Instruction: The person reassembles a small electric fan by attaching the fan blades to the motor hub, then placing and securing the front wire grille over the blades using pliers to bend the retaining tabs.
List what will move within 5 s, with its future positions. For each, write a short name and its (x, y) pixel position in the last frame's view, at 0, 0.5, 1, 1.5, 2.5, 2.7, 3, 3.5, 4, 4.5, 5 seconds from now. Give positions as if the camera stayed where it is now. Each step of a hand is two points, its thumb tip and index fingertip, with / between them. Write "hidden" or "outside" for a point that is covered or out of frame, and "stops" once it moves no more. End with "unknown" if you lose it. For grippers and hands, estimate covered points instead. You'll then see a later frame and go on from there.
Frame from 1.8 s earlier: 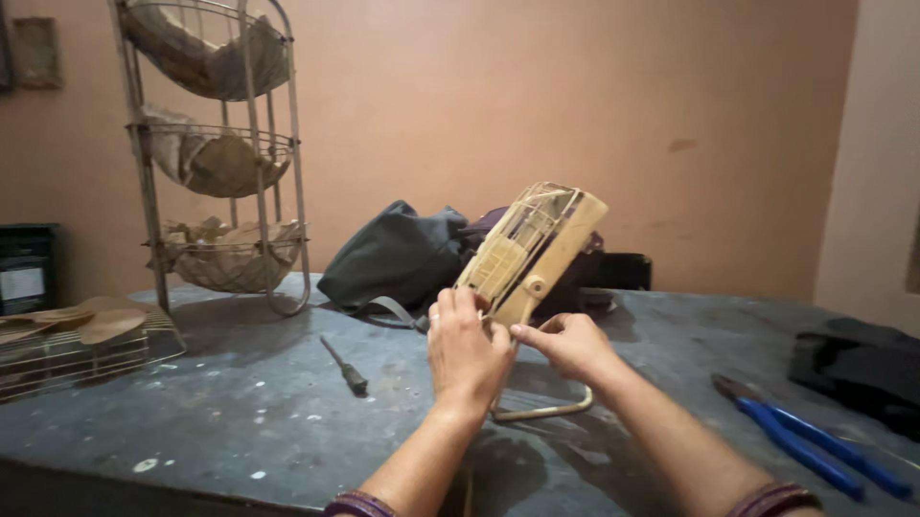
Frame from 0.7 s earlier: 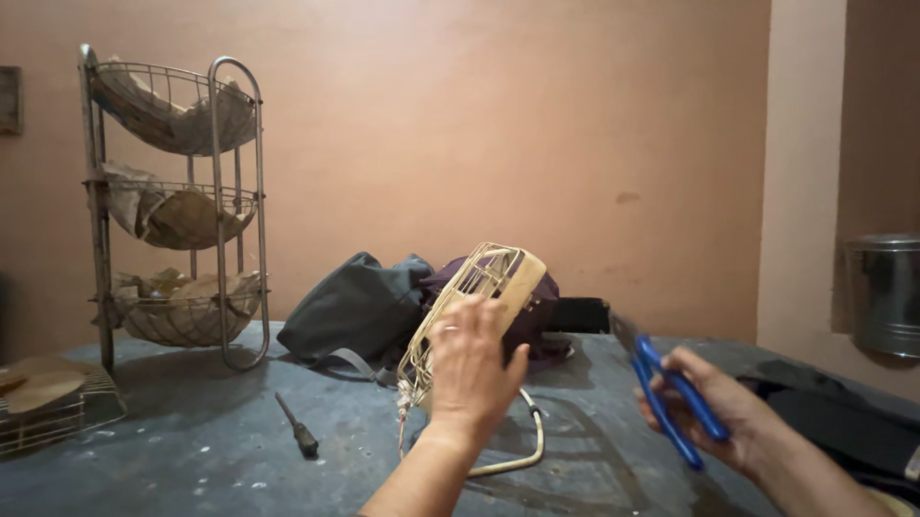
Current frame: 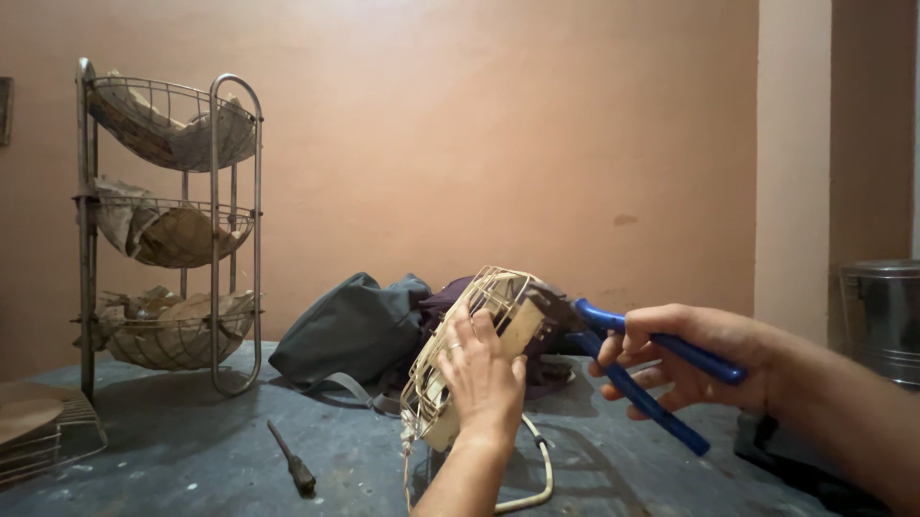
blue-handled pliers: (621, 352) (596, 276) (556, 249) (527, 243) (561, 265) (577, 285) (591, 305) (582, 291) (543, 275) (520, 269) (508, 267)
left hand: (522, 359)/(484, 309) (515, 367)/(482, 314) (513, 367)/(484, 312) (502, 361)/(484, 315) (514, 367)/(488, 315) (514, 365)/(489, 321) (516, 367)/(486, 322) (513, 365)/(484, 321) (511, 371)/(484, 323) (497, 359)/(487, 326) (497, 356)/(488, 323)
right hand: (623, 331)/(614, 360) (642, 291)/(624, 285) (628, 252)/(623, 226) (597, 237)/(604, 218) (593, 265)/(583, 239) (611, 267)/(596, 251) (624, 286)/(615, 258) (640, 289)/(635, 260) (609, 260)/(599, 228) (597, 258)/(584, 236) (577, 245)/(561, 231)

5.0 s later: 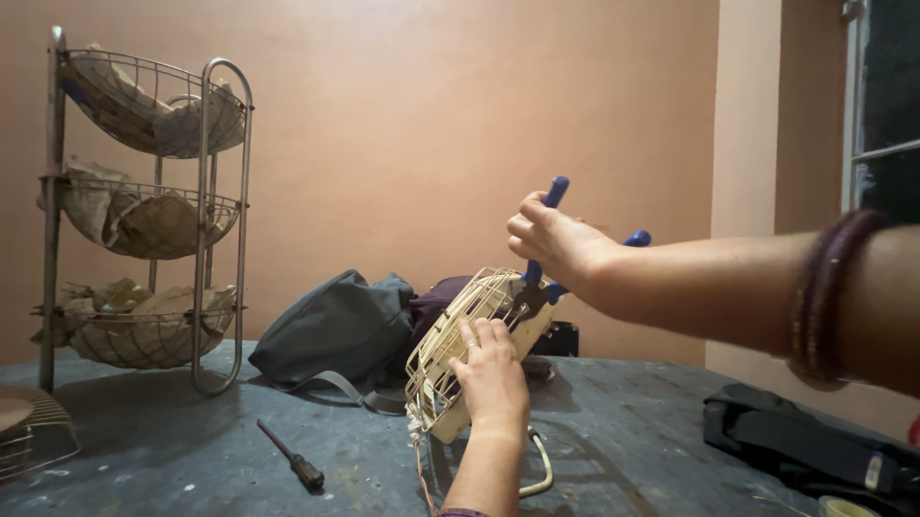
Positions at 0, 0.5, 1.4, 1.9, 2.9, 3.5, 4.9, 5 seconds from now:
cream electric fan body with stand: (477, 350) (478, 349) (481, 347) (484, 338) (500, 345) stops
blue-handled pliers: (549, 266) (554, 273) (601, 311) (598, 344) (600, 412) (584, 453) (581, 365) (574, 367)
left hand: (500, 352)/(492, 321) (501, 353)/(492, 321) (515, 374)/(490, 321) (468, 404)/(429, 366) (482, 435)/(479, 392) (487, 439)/(473, 392) (474, 405)/(483, 362) (475, 405)/(482, 363)
right hand: (588, 248)/(572, 235) (580, 264)/(581, 247) (625, 305)/(630, 286) (633, 347)/(637, 332) (640, 459)/(650, 432) (611, 502)/(630, 487) (637, 394)/(641, 359) (635, 392)/(638, 357)

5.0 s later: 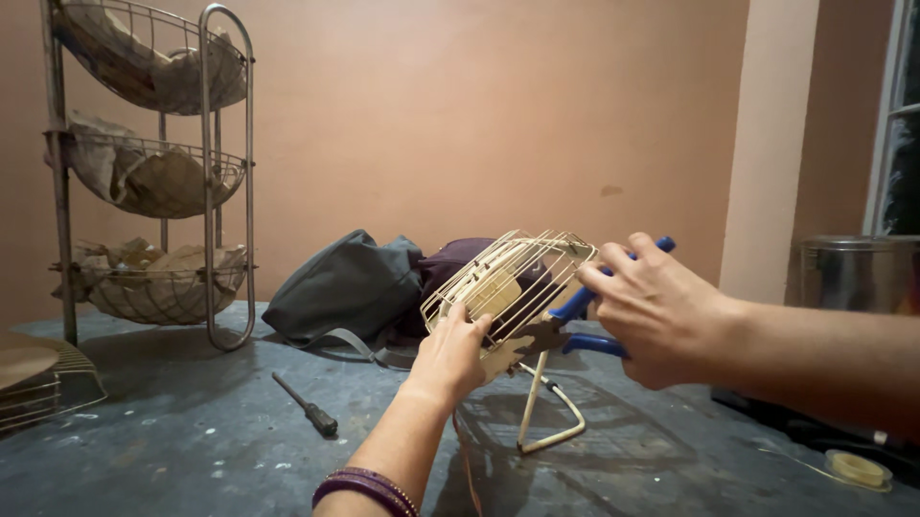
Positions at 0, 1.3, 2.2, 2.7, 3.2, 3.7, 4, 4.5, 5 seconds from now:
blue-handled pliers: (582, 320) (536, 312) (543, 311) (567, 334) (565, 314) (535, 311) (521, 323) stops
left hand: (483, 361)/(490, 320) (491, 383)/(476, 330) (499, 382)/(480, 351) (499, 379)/(479, 366) stops
right hand: (643, 344)/(648, 310) (593, 320)/(577, 291) (602, 316)/(590, 290) (615, 335)/(624, 315) (628, 319)/(635, 287) (611, 323)/(599, 278) (585, 337)/(561, 287) (575, 343)/(557, 300) (583, 349)/(569, 313)

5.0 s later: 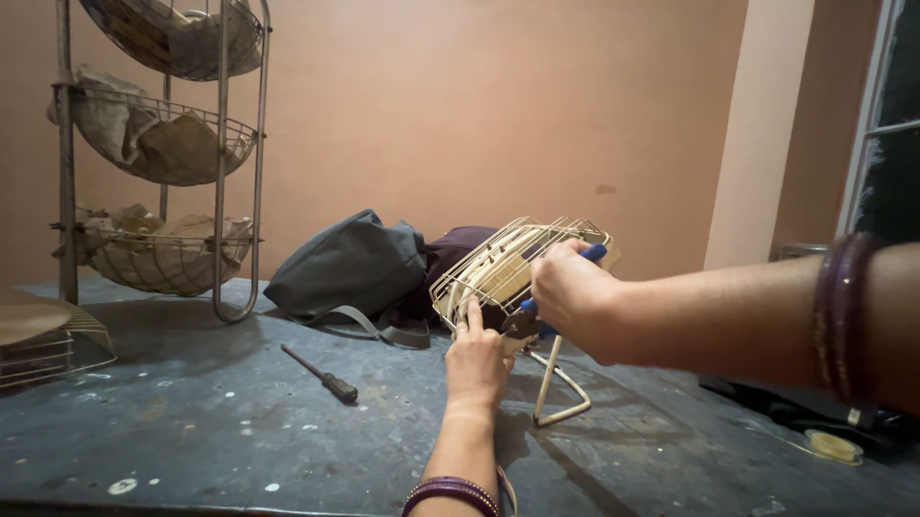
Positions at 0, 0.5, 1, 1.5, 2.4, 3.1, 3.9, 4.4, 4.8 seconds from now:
cream electric fan body with stand: (516, 281) (515, 284) (519, 285) (519, 279) (525, 287) (544, 284) (529, 288) (524, 288) (517, 287)
blue-handled pliers: (540, 309) (534, 322) (550, 327) (579, 322) (660, 351) (671, 382) (659, 400) (682, 410) (700, 370)
left hand: (507, 361)/(491, 344) (510, 362)/(494, 348) (512, 363)/(495, 345) (517, 364)/(493, 347) (505, 348)/(501, 342) (565, 306)/(547, 286) (569, 336)/(529, 260) (543, 335)/(489, 269) (531, 340)/(480, 281)
right hand: (601, 331)/(589, 298) (609, 304)/(595, 288) (603, 324)/(606, 307) (640, 331)/(655, 304) (686, 385)/(713, 367) (642, 416)/(657, 418) (620, 426)/(639, 414) (606, 406)/(621, 390) (583, 398)/(598, 382)

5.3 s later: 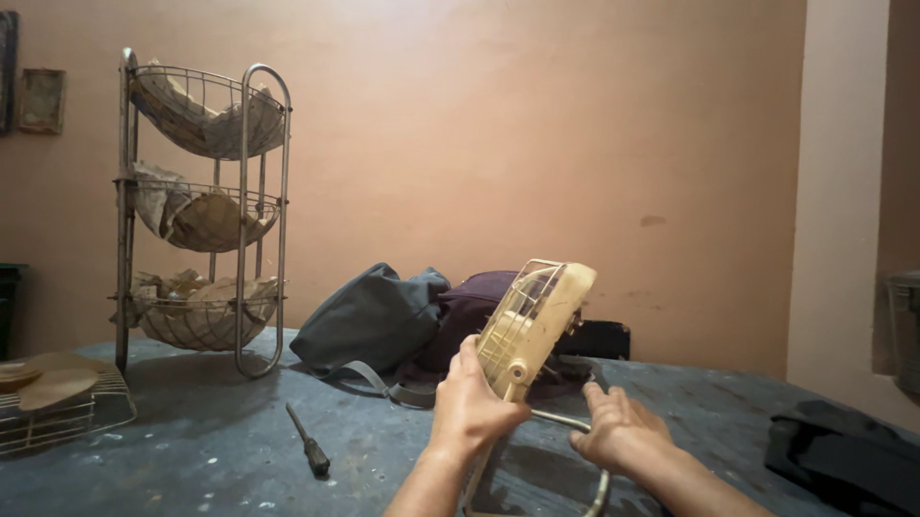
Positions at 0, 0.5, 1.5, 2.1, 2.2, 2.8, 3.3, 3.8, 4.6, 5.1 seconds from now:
cream electric fan body with stand: (529, 337) (537, 344) (534, 349) (504, 358) (504, 358) (524, 357) (533, 358) (535, 356) (525, 371) (532, 372)
left hand: (520, 407)/(471, 333) (509, 395)/(473, 330) (487, 396)/(459, 332) (446, 388)/(445, 368) (446, 387)/(445, 368) (450, 394)/(457, 347) (457, 403)/(456, 357) (469, 360)/(450, 370) (455, 341)/(440, 387) (450, 487)/(414, 396)
right hand: (572, 439)/(593, 385) (609, 458)/(607, 411) (648, 494)/(663, 467) (646, 485)/(627, 466) (631, 480)/(630, 471) outside/(652, 493) (595, 353)/(615, 346) (565, 353)/(573, 357) (548, 500)/(546, 469) (558, 477)/(554, 475)

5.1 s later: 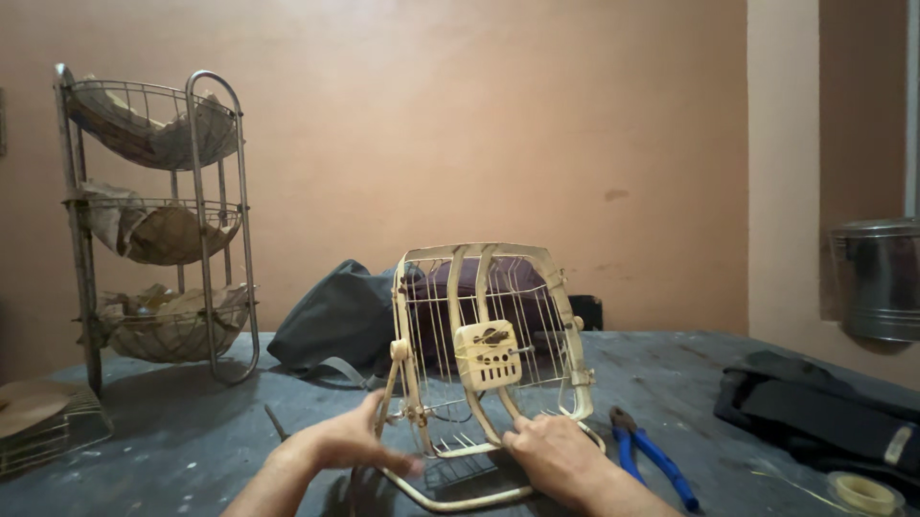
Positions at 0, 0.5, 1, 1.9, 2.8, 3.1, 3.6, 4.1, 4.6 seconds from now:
cream electric fan body with stand: (489, 353) (490, 361) (495, 362) (514, 354) stops
left hand: (417, 470)/(383, 388) (425, 510)/(359, 433) outside/(387, 414) (428, 482)/(388, 382) (424, 409)/(426, 412) (431, 404)/(424, 402) (383, 364)/(367, 382) (185, 421)/(159, 425) (78, 462)/(32, 442)
right hand: (523, 450)/(521, 448) (544, 448)/(536, 441) (536, 455)/(532, 443) (511, 432)/(504, 425) (520, 445)/(504, 430) (519, 445)/(515, 434) (434, 418)/(446, 408) (199, 505)/(217, 479) (143, 513)/(180, 494)

